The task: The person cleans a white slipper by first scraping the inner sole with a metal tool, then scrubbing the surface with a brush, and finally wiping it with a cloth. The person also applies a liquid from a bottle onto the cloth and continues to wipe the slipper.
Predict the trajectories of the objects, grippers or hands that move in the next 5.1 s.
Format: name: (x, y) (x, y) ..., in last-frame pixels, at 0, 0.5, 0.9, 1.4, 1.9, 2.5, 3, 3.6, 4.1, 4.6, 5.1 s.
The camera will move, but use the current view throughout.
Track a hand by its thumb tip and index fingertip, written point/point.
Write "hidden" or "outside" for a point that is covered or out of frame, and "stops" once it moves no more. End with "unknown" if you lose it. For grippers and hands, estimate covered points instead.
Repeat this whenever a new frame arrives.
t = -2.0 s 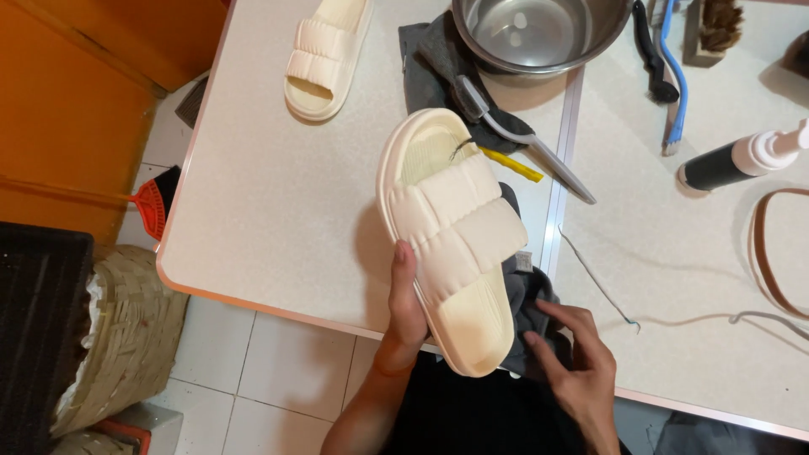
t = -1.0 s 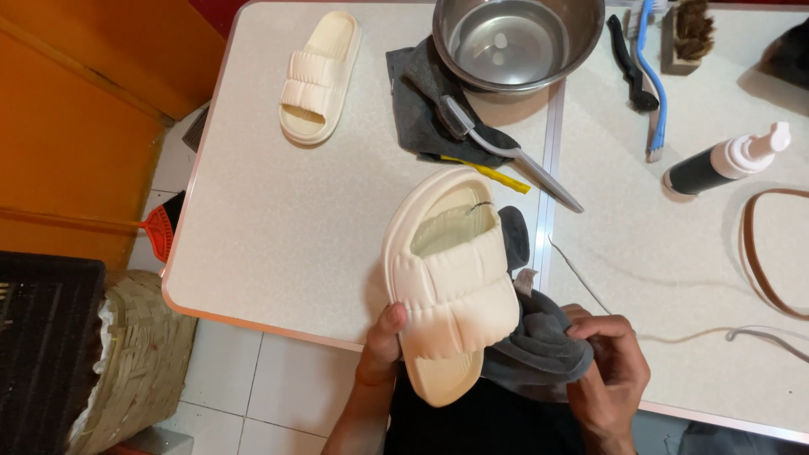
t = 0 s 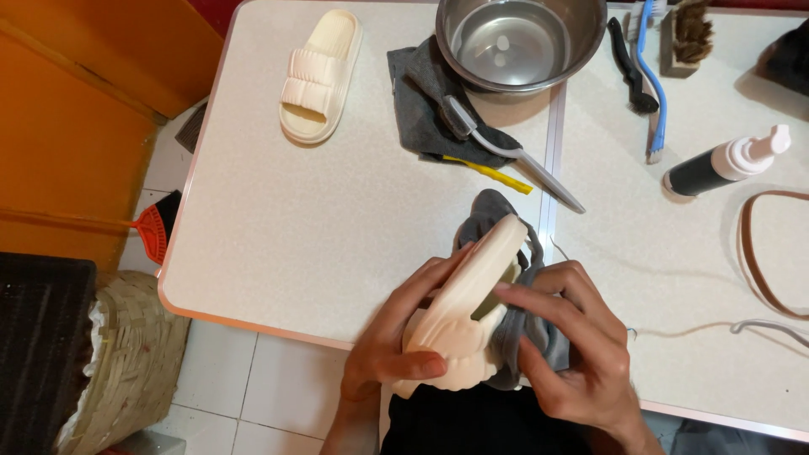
cream slide slipper: (463, 310) (471, 311) (462, 299) (464, 305) (441, 324) (448, 329) (463, 328) (467, 340) (470, 334) (446, 336) (421, 310)
gray cloth with white tag: (521, 310) (520, 315) (559, 304) (522, 307) (512, 294) stops
dark pump bottle with white top: (723, 164) (723, 164) (723, 164) (723, 164) (723, 164) (723, 164) (631, 291) (542, 320) (541, 315) (656, 196) (674, 180)
left hand: (442, 360)/(473, 245) (456, 374)/(472, 252) (460, 371)/(456, 250) (454, 369)/(465, 261) (435, 373)/(458, 255) (433, 369)/(470, 266) (469, 344)/(482, 250) (489, 350)/(490, 257) (492, 345)/(491, 259) (445, 327)/(460, 247) (387, 283)/(417, 239)
right hand: (524, 326)/(512, 293) (523, 325)/(511, 308) (611, 281)/(611, 274) (542, 291)/(536, 277) (540, 255)/(526, 244) (685, 165)/outside (595, 276)/(647, 251) (518, 315)/(514, 295) (518, 313)/(516, 296) (630, 181)/(673, 154) (615, 155)/(668, 137)

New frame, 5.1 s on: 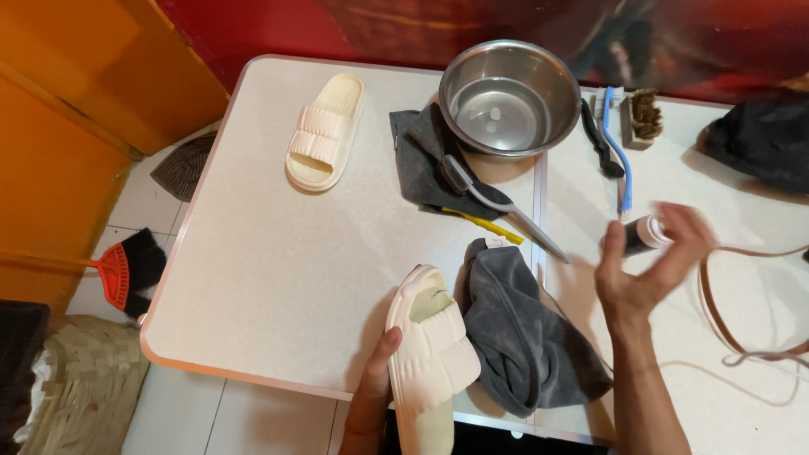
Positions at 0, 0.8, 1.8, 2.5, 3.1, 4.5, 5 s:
cream slide slipper: (430, 356) (460, 381) (493, 397) (502, 407) (499, 408) (499, 412) (503, 417)
long-handled gray sponge brush: (499, 206) (574, 236) (607, 310) (593, 344) (598, 332) (592, 348) (590, 335)
left hand: (400, 329)/(422, 286) (438, 361)/(469, 296) (498, 398)/(506, 314) (505, 419)/(515, 327) (504, 419)/(513, 325) (513, 442)/(509, 325) (509, 448)/(518, 333)
right hand: (601, 215)/(645, 203) (576, 258)/(584, 247) (601, 314)/(584, 306) (602, 332)/(587, 318) (599, 328)/(583, 311) (599, 340)/(585, 323) (578, 327)/(572, 313)

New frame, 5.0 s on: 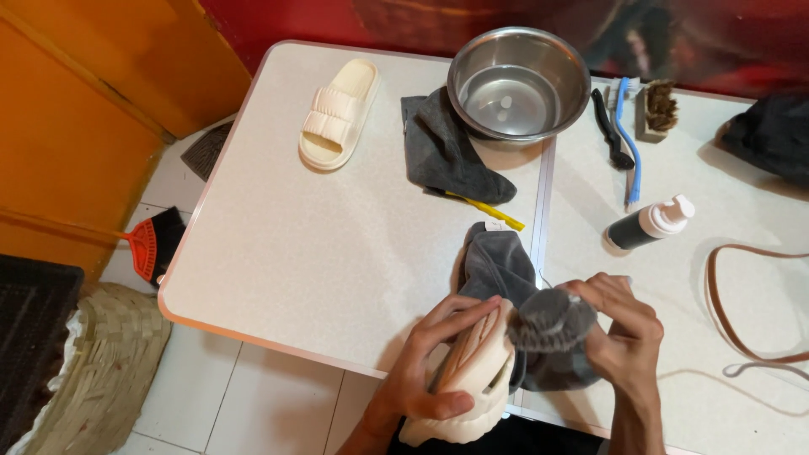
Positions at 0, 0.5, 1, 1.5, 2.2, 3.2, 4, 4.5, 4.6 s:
long-handled gray sponge brush: (575, 310) (574, 328) (586, 317) (568, 332) (589, 308) (599, 315) (631, 333) (577, 362) (587, 328)
left hand: (473, 396)/(498, 297) (487, 398)/(498, 291) (488, 406)/(497, 295) (484, 404)/(495, 293) (491, 405)/(498, 292) (497, 418)/(504, 299) (481, 405)/(502, 301) (455, 409)/(507, 317) (452, 411)/(506, 319)
right hand: (565, 304)/(560, 290) (584, 310)/(567, 296) (590, 298)/(570, 292) (576, 306)/(559, 298) (602, 312)/(577, 300) (577, 349)/(577, 323) (632, 321)/(632, 297) (607, 393)/(563, 345) (595, 360)/(563, 328)

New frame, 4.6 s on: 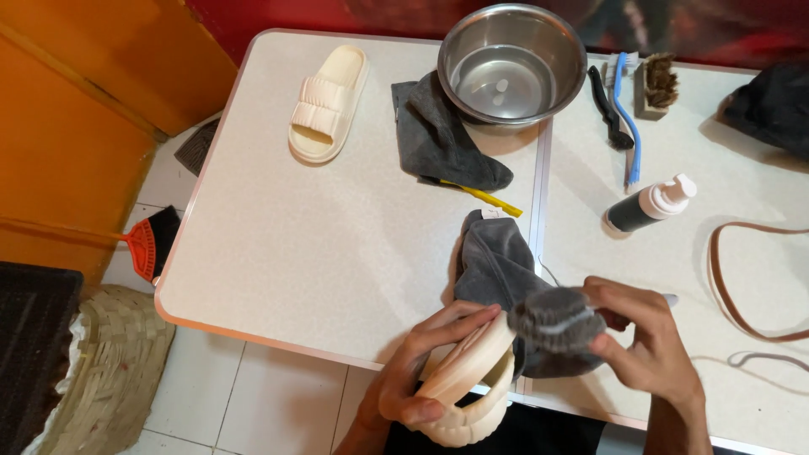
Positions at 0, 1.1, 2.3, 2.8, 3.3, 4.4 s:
cream slide slipper: (468, 377) (474, 380) (484, 377) (488, 377) (483, 371) (493, 369)
long-handled gray sponge brush: (582, 316) (582, 372) (603, 369) (615, 347) (586, 329) (594, 304)
left hand: (442, 409)/(497, 311) (472, 402)/(504, 299) (496, 398)/(522, 300) (499, 392)/(523, 296) (492, 379)/(511, 292) (500, 375)/(511, 285)
right hand: (589, 349)/(558, 316) (599, 412)/(566, 350) (613, 409)/(597, 334) (606, 390)/(585, 336) (605, 364)/(562, 329) (587, 344)/(565, 308)

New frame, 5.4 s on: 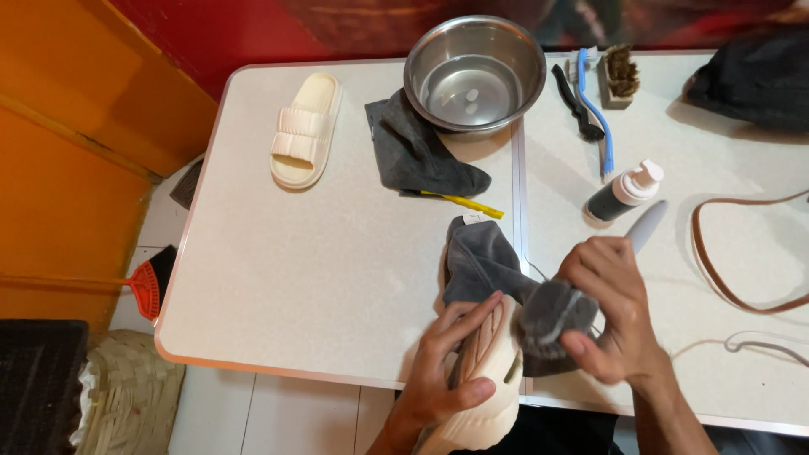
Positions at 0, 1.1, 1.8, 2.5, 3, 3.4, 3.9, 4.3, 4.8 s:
cream slide slipper: (483, 374) (475, 373) (472, 372) (471, 369) (472, 372) (470, 376) (467, 373) (465, 375) (478, 379)
long-handled gray sponge brush: (584, 288) (562, 317) (580, 289) (560, 327) (582, 307) (586, 301) (568, 311) (571, 283) (563, 327)
left hand: (491, 379)/(501, 290) (496, 390)/(496, 288) (492, 390)/(490, 288) (495, 392)/(482, 280) (502, 413)/(479, 282) (496, 405)/(480, 286) (488, 400)/(479, 286) (483, 407)/(485, 292) (485, 411)/(498, 297)
right hand: (559, 342)/(556, 300) (548, 372)/(544, 317) (544, 375)/(548, 321) (535, 375)/(542, 334) (554, 379)/(556, 325) (545, 359)/(562, 316) (545, 367)/(549, 320) (550, 339)/(552, 310) (561, 349)/(551, 327)

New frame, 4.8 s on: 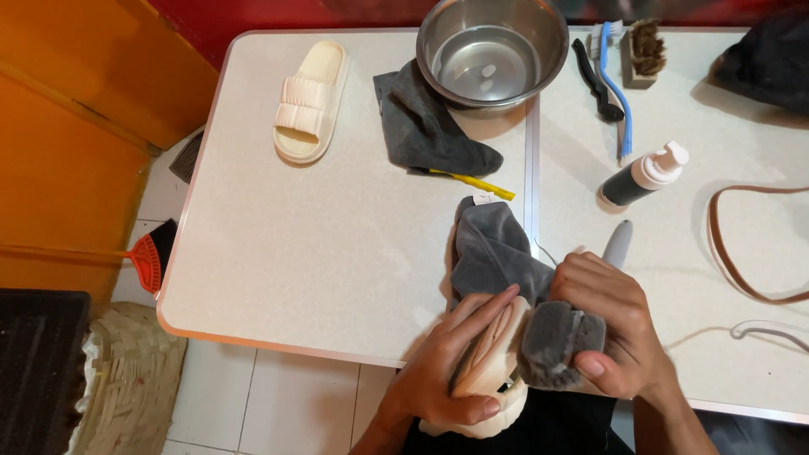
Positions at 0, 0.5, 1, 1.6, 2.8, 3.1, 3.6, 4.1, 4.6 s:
long-handled gray sponge brush: (579, 318) (573, 281) (587, 332) (592, 311) (597, 302) (579, 318) (600, 283) (579, 324) (593, 275)
left hand: (498, 402)/(511, 286) (495, 416)/(516, 292) (507, 399)/(507, 279) (505, 398)/(507, 280) (506, 397)/(508, 281) (501, 398)/(506, 277) (512, 398)/(514, 280) (511, 391)/(507, 277) (508, 391)/(504, 276)
right hand: (579, 342)/(564, 318) (579, 277)/(578, 299) (555, 393)/(569, 335) (556, 375)/(567, 325) (559, 360)/(568, 320) (554, 366)/(556, 319) (574, 332)/(578, 302) (559, 366)/(560, 318) (565, 339)/(566, 308)

